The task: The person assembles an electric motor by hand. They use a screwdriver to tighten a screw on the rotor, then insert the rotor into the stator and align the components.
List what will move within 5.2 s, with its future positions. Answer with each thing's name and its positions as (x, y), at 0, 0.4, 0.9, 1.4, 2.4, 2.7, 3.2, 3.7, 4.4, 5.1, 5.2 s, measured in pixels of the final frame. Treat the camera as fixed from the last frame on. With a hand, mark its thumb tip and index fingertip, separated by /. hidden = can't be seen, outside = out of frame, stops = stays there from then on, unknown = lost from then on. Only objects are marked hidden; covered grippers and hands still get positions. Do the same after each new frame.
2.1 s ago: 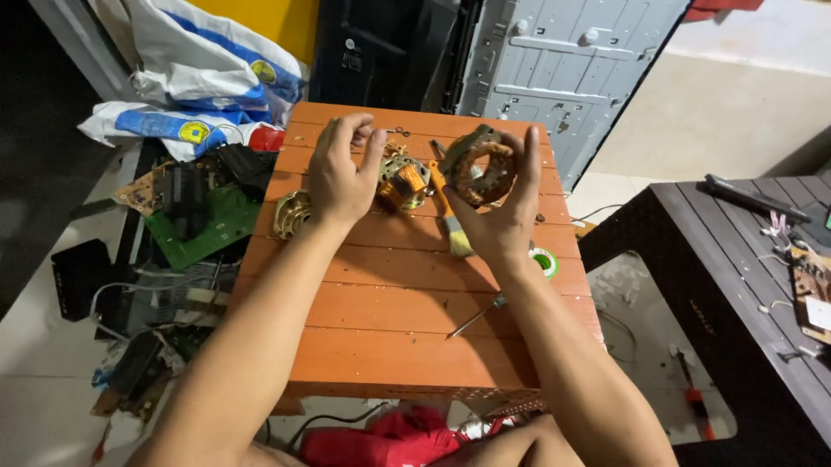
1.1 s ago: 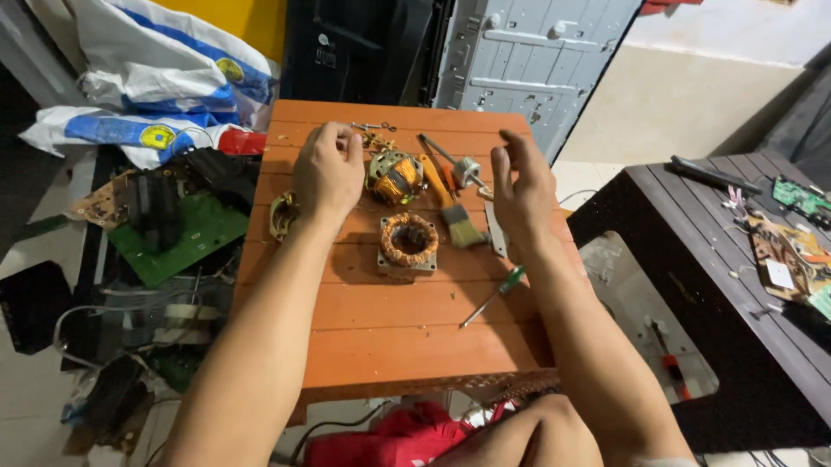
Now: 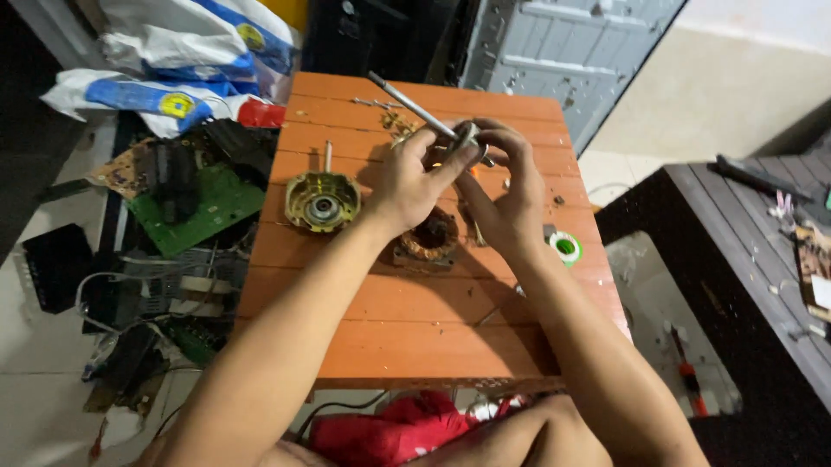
metal rotor with long shaft: (461, 137) (319, 93) (360, 109) (326, 93) (366, 113) (367, 115) (369, 115) (391, 134) (418, 149) (419, 156) (411, 153)
ragged yellowish washer: (397, 126) (397, 126) (397, 126) hidden hidden hidden hidden (475, 107) (457, 138) (499, 127) (506, 125)
small black ring washer: (415, 106) (415, 106) (415, 106) (425, 96) (446, 76) (439, 77) hidden hidden hidden hidden hidden
left hand: (474, 150)/(467, 128) (322, 64)/(340, 90) (388, 108)/(350, 105) (350, 69)/(340, 97) (399, 115)/(363, 101) (399, 122)/(364, 103) (397, 126)/(368, 97) (422, 142)/(392, 117) (454, 151)/(448, 149) (457, 155)/(443, 143) (439, 156)/(428, 132)
right hand: (448, 161)/(481, 128) (486, 144)/(487, 124) (445, 111)/(443, 104) (417, 119)/(421, 118) (448, 96)/(446, 83) (435, 102)/(439, 89) (423, 135)/(430, 119) (489, 105)/(490, 102) (461, 152)/(469, 148) (495, 136)/(489, 131) (523, 125)/(516, 117)

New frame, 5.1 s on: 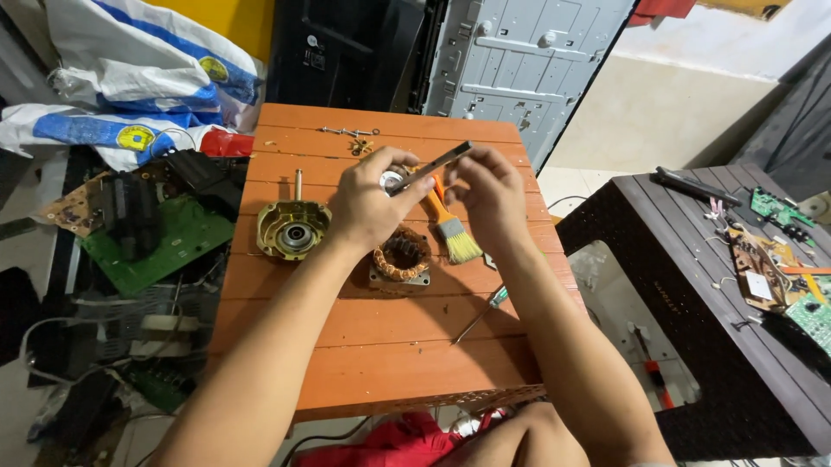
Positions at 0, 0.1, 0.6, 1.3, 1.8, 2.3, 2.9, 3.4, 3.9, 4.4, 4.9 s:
ragged yellowish washer: (468, 153) (474, 151) (479, 161) (462, 159) (436, 170) (480, 162) (472, 171) (469, 167) (468, 167) (469, 172) (455, 181)
left hand: (431, 179)/(416, 168) (413, 180)/(401, 159) (399, 178)/(394, 165) (418, 176)/(412, 169) (425, 186)/(422, 175) (405, 178)/(401, 170) (399, 177)/(398, 170) (399, 186)/(397, 166) (407, 197)/(403, 173) (442, 182)/(409, 171) (398, 160)/(396, 166)
right hand: (464, 160)/(458, 156) (488, 150)/(481, 143) (496, 159)/(486, 150) (475, 159)/(467, 152) (440, 174)/(433, 169) (494, 158)/(477, 149) (488, 164)/(465, 157) (483, 161)/(481, 151) (484, 160)/(481, 151) (483, 166)/(478, 157) (461, 181)/(459, 174)

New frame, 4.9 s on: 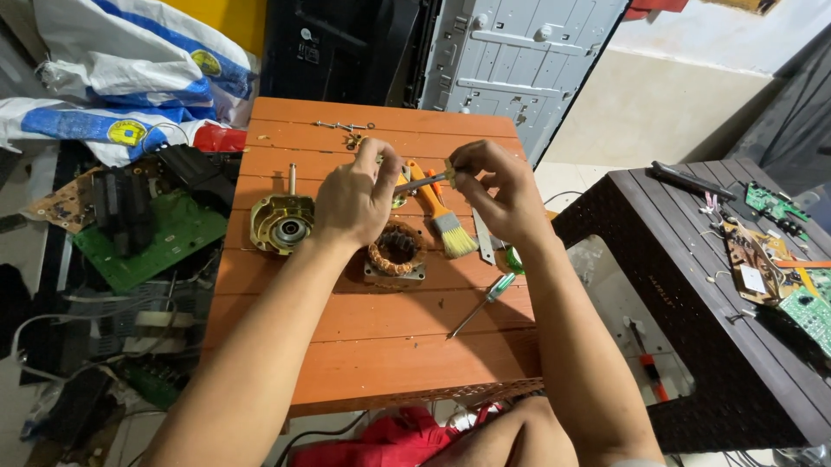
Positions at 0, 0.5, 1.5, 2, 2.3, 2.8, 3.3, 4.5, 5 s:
metal rotor with long shaft: (393, 189) (391, 194) (346, 160) (306, 138) (318, 125) (343, 126) (379, 141) (395, 149) (269, 121)
ragged yellowish washer: (452, 174) (416, 166) (346, 151) (345, 139) (345, 132) (344, 120) hidden hidden hidden
ragged yellowish washer: (353, 140) (353, 140) (353, 140) (353, 140) (369, 130) (402, 111) (420, 150) (413, 160) (281, 119)
left hand: (395, 152)/(393, 159) (394, 149)/(392, 161) (284, 110)/(355, 123) (275, 120)/(298, 120) (289, 101)/(321, 118) (373, 123)/(332, 97) (394, 135)/(376, 129) (413, 144)/(398, 138) (239, 90)/(279, 120)
right hand: (458, 173)/(456, 166) (442, 191)/(440, 181) (494, 143)/(505, 109) (414, 147)/(406, 137) (367, 139)/(354, 127) (404, 122)/(408, 104) (422, 165)/(428, 144) (412, 165)/(416, 152) (386, 129)/(381, 118)

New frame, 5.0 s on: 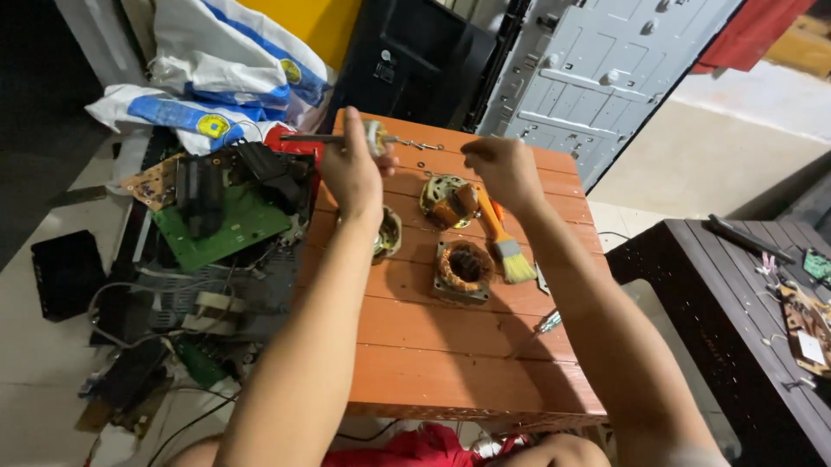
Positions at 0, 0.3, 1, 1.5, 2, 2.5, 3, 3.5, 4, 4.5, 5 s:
metal rotor with long shaft: (370, 139) (381, 144) (383, 148) (384, 148) (384, 149) (407, 146) (451, 173) (457, 171) stops
ragged yellowish washer: (382, 139) (391, 145) (392, 148) (393, 150) (393, 149) (418, 147) (464, 175) (471, 173) stops
small black ring washer: (440, 147) hidden hidden hidden hidden (446, 136) (483, 182) stops
left hand: (353, 109)/(376, 139) (365, 113)/(380, 143) (375, 117)/(378, 141) (377, 115)/(381, 141) (374, 117)/(383, 146) (400, 121)/(403, 145) (451, 145)/(452, 165) (457, 144)/(458, 160) (461, 146)/(460, 160) (467, 147)/(461, 165) (462, 142)/(458, 163)
right hand: (464, 158)/(461, 147) (446, 150)/(439, 143) (425, 168)/(422, 158) (430, 178)/(427, 168) (427, 166)/(421, 156) (446, 139)/(448, 129) (491, 180)/(493, 178) (491, 179)/(493, 175) (488, 179)/(491, 175) (485, 183)/(489, 177) (496, 177)/(495, 167)

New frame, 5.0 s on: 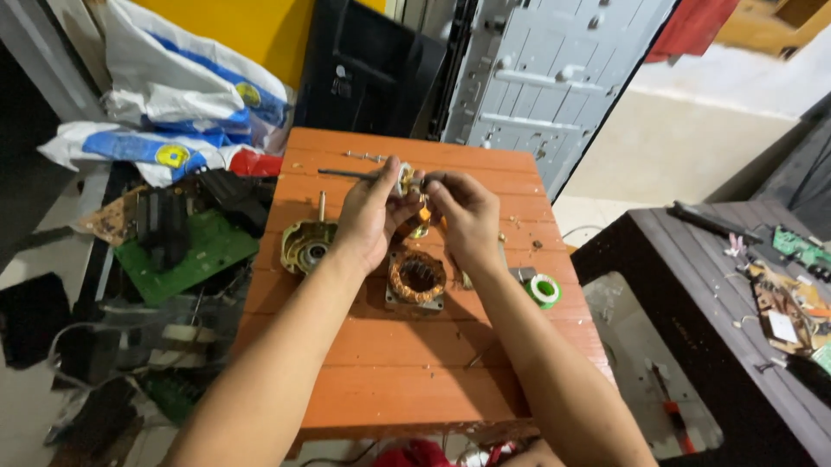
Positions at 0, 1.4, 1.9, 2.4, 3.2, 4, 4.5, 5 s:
left hand: (394, 153)/(397, 174) (392, 166)/(398, 175) (397, 163)/(403, 177) (406, 169)/(402, 176) (401, 168)/(399, 177) (397, 173)/(404, 183) (390, 167)/(396, 166) (393, 159)/(406, 180)
right hand: (435, 184)/(434, 175) (421, 199)/(427, 185) (424, 198)/(429, 185) (422, 200)/(428, 187) (430, 195)/(434, 175) (430, 208)/(436, 185) (426, 204)/(433, 183) (439, 194)/(438, 174)

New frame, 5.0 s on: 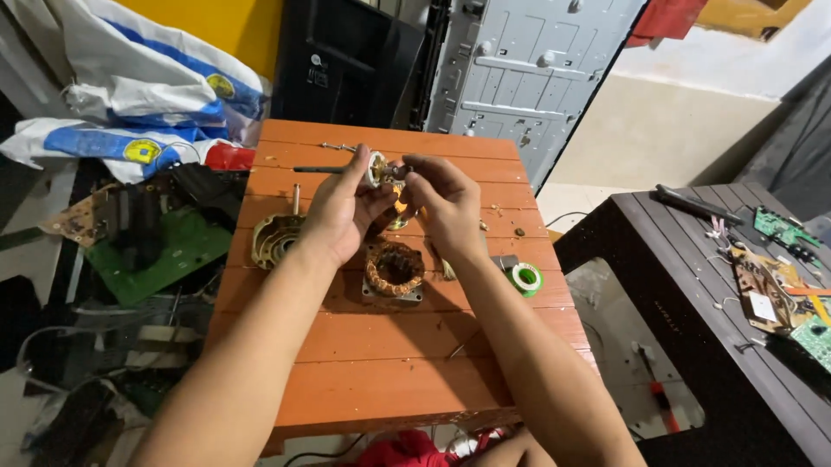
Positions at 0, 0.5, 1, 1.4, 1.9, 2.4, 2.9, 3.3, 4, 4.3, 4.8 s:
metal rotor with long shaft: (373, 170) (368, 167) (369, 170) (370, 171) (374, 170) (370, 170) (389, 175) (396, 170) (358, 160) (372, 168) (377, 170)
ragged yellowish washer: (379, 170) (379, 169) (380, 171) (382, 173) (382, 172) (388, 175) (394, 177) (401, 170) hidden hidden hidden
left hand: (361, 140)/(377, 163) (371, 145)/(366, 156) (372, 147)/(374, 159) (375, 149)/(376, 161) (371, 148)/(374, 161) (359, 147)/(364, 164) (381, 160)/(386, 167) (392, 158)/(399, 157) (394, 141)/(371, 142) (388, 150)/(375, 155) (397, 159)/(376, 158)
right hand: (410, 175)/(409, 155) (420, 169)/(412, 164) (414, 171)/(412, 168) (410, 172)/(411, 166) (401, 180)/(403, 168) (397, 179)/(396, 172) (413, 193)/(417, 174) (412, 189)/(415, 172) (405, 177)/(408, 160) (400, 181)/(405, 172) (407, 184)/(407, 177)

